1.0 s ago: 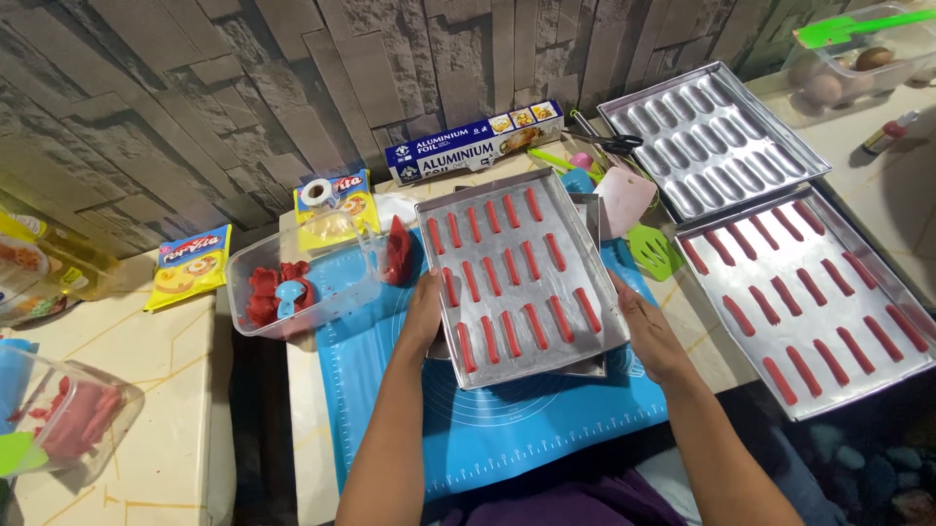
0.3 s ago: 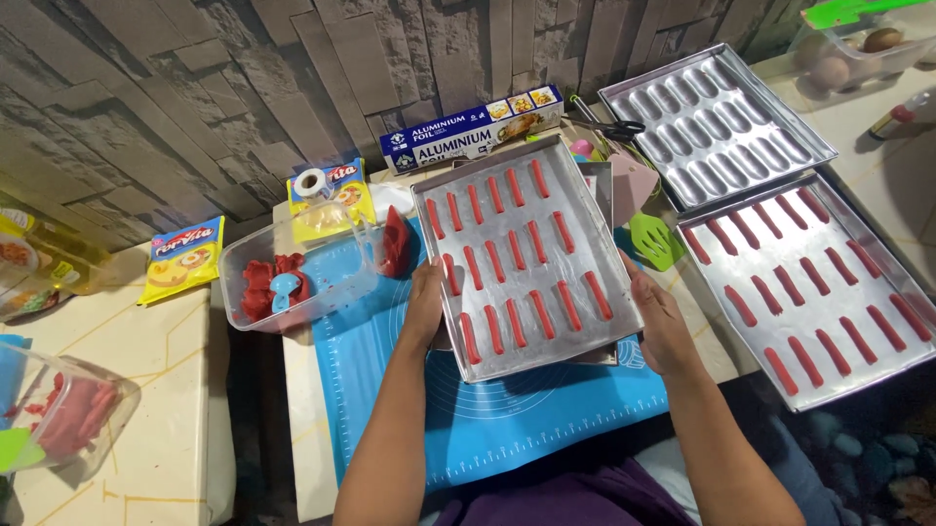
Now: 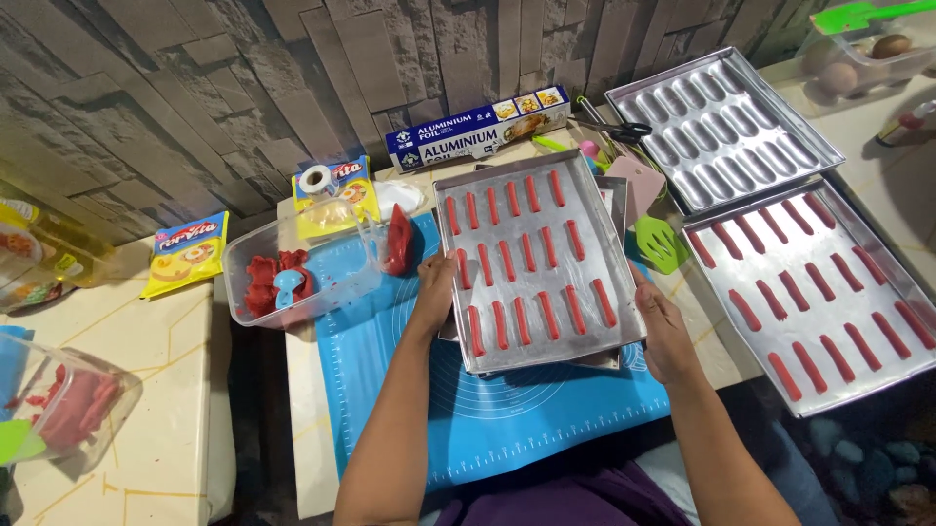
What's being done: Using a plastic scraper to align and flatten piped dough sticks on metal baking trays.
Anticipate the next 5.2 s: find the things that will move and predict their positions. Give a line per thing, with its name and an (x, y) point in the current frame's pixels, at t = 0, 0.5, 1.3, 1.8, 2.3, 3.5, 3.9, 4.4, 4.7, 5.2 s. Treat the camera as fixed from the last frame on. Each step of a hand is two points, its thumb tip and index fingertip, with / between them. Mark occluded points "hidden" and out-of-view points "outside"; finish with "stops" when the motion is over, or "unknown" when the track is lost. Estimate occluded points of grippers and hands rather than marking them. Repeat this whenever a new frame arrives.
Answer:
metal baking tray with red dough sticks: (535, 264) (539, 263) (491, 349) stops
metal baking tray with red dough sticks: (812, 292) (812, 292) (812, 292) (824, 294) hidden (539, 264) (548, 255) (555, 255) (547, 255) (542, 259)
left hand: (456, 252)/(454, 245) (445, 254)/(442, 237) (417, 257)/(426, 243) (419, 257)/(430, 246) (417, 257)/(425, 244) (422, 256)/(428, 240) (443, 267)/(428, 241) (426, 258)/(408, 248) (428, 262)/(411, 244) (416, 274)/(406, 246)
right hand: (651, 280)/(630, 261) (657, 284)/(638, 259) (904, 379)/(928, 387) (889, 383)/(886, 383) unknown

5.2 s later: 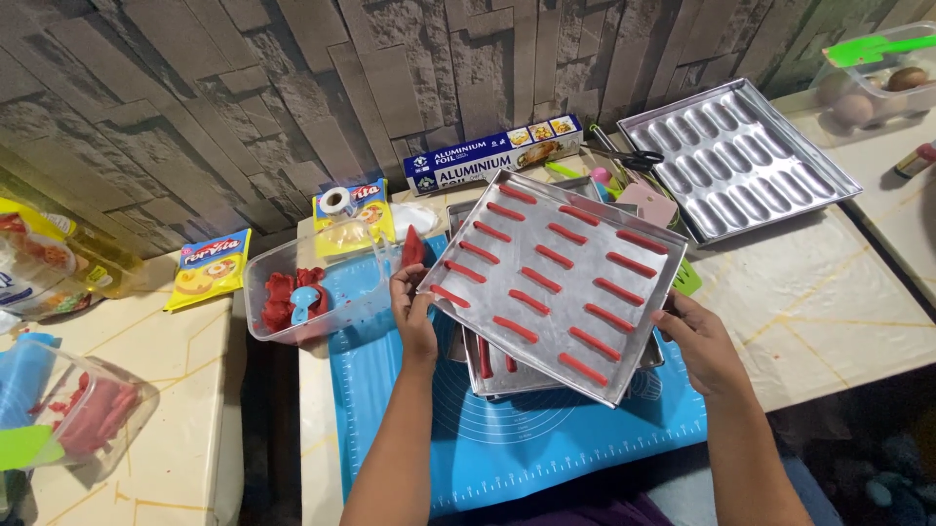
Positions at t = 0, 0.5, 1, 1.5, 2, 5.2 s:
left hand: (430, 294)/(420, 267) (421, 294)/(417, 267) (406, 281)/(425, 267) (415, 278)/(435, 273) (400, 275)/(437, 267) (363, 368)/(397, 309)
right hand: (651, 312)/(647, 292) (667, 305)/(662, 286) (674, 300)/(665, 304) (679, 298)/(651, 291) (679, 297)/(637, 296) unknown

